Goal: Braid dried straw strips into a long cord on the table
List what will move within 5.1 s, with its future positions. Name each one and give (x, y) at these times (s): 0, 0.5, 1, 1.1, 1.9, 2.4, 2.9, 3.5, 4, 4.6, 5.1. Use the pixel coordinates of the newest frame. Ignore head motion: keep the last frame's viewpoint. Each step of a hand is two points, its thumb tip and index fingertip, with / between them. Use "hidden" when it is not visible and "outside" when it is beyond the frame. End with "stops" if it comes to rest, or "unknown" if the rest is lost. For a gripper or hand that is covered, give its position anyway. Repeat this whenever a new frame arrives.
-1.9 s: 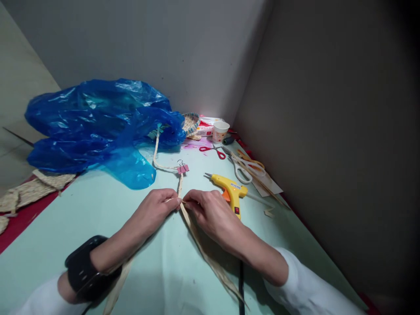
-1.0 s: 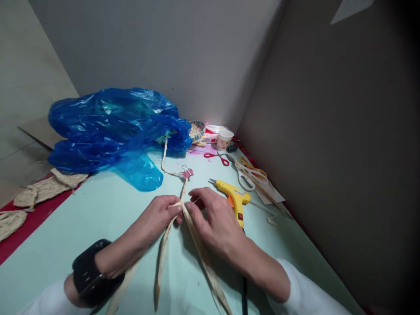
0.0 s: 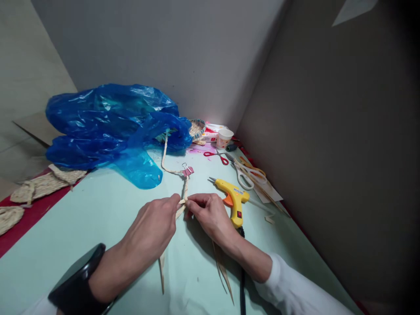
left hand: (177, 205)/(177, 216) (187, 213)/(187, 228) (192, 224)/(191, 241) (182, 204)/(179, 218) (189, 199)/(187, 204) (188, 200)/(187, 202) (178, 193)/(177, 200) (183, 199)/(185, 211) (185, 198)/(191, 200) (182, 198)/(183, 201) (177, 200)/(176, 204)

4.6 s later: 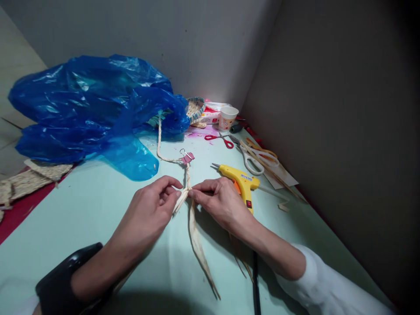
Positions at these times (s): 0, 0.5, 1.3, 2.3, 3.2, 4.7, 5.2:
left hand: (181, 190)/(182, 193) (175, 192)/(175, 196) (189, 199)/(186, 202) (181, 196)/(184, 196) (178, 196)/(181, 192) (178, 194)/(179, 202) (178, 198)/(180, 208)
right hand: (192, 192)/(189, 203) (193, 192)/(190, 204) (193, 193)/(192, 207) (190, 193)/(184, 203) (189, 194)/(186, 207) (189, 194)/(194, 208) (186, 197)/(188, 212)

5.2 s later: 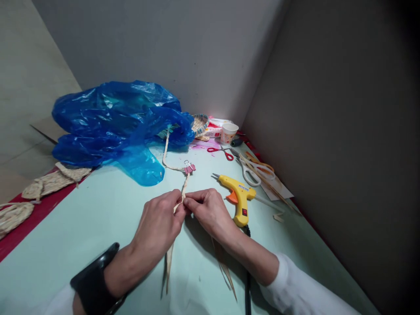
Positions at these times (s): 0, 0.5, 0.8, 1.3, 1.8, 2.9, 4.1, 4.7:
left hand: (181, 202)/(181, 211) (178, 212)/(187, 223) (174, 206)/(181, 207) (196, 204)/(195, 201) (191, 198)/(183, 204) (189, 203)/(186, 208) (188, 202)/(188, 201) (184, 200)/(184, 200)
right hand: (188, 202)/(188, 215) (185, 201)/(181, 214) (184, 202)/(180, 212) (186, 200)/(177, 203) (188, 201)/(180, 207) (190, 232)/(187, 226) (182, 205)/(186, 214) (188, 199)/(189, 214)

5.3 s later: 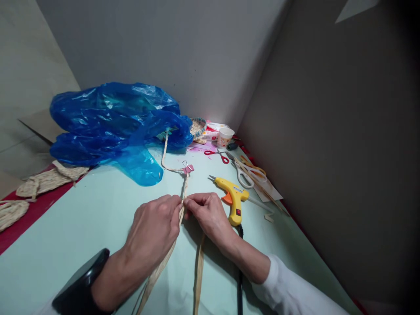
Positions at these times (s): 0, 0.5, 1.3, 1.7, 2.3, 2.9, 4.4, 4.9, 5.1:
left hand: (178, 204)/(180, 215) (181, 223)/(190, 219) (193, 203)/(191, 207) (190, 205)/(187, 216) (189, 204)/(186, 214) (186, 208)/(185, 202) (189, 215)/(187, 228) (194, 204)/(192, 208) (190, 207)/(191, 218)
right hand: (189, 202)/(186, 217) (186, 203)/(188, 214) (190, 206)/(187, 216) (191, 208)/(189, 206) (192, 229)/(185, 228) (186, 199)/(182, 210) (186, 203)/(183, 214) (190, 207)/(182, 217) (192, 207)/(189, 214)

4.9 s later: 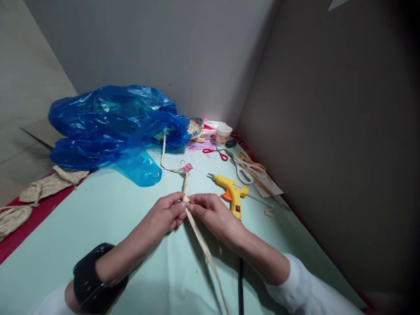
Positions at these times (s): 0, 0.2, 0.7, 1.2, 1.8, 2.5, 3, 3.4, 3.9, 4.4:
left hand: (193, 202)/(191, 207) (189, 205)/(190, 216) (187, 205)/(185, 218) (187, 208)/(189, 213) (184, 210)/(184, 205) (186, 223)/(187, 241) (183, 201)/(184, 206) (192, 208)/(192, 211) (188, 210)/(186, 222) (189, 211)/(186, 208)
right hand: (188, 205)/(181, 216) (190, 205)/(188, 212) (189, 223)/(187, 223) (184, 216)/(184, 213) (185, 208)/(185, 227) (186, 210)/(184, 226) (189, 211)/(180, 223) (189, 213)/(184, 215) (192, 238)/(184, 234) (188, 206)/(182, 205)

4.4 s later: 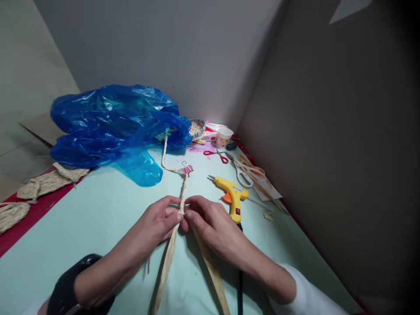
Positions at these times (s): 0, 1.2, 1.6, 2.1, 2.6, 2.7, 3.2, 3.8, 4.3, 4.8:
left hand: (190, 213)/(188, 209) (183, 216)/(181, 236) (188, 234)/(192, 244) (195, 212)/(192, 217) (191, 217)/(187, 231) (191, 216)/(191, 230) (187, 216)/(186, 229) (175, 223)/(179, 230) (176, 223)/(178, 233) (174, 226)/(178, 236)
right hand: (190, 207)/(183, 206) (188, 213)/(194, 229) (184, 214)/(184, 226) (189, 217)/(186, 230) (189, 245)/(187, 235) (184, 251)/(181, 237) (200, 181)/(204, 186) (190, 196)/(199, 207) (166, 210)/(183, 217) (172, 206)/(187, 214)

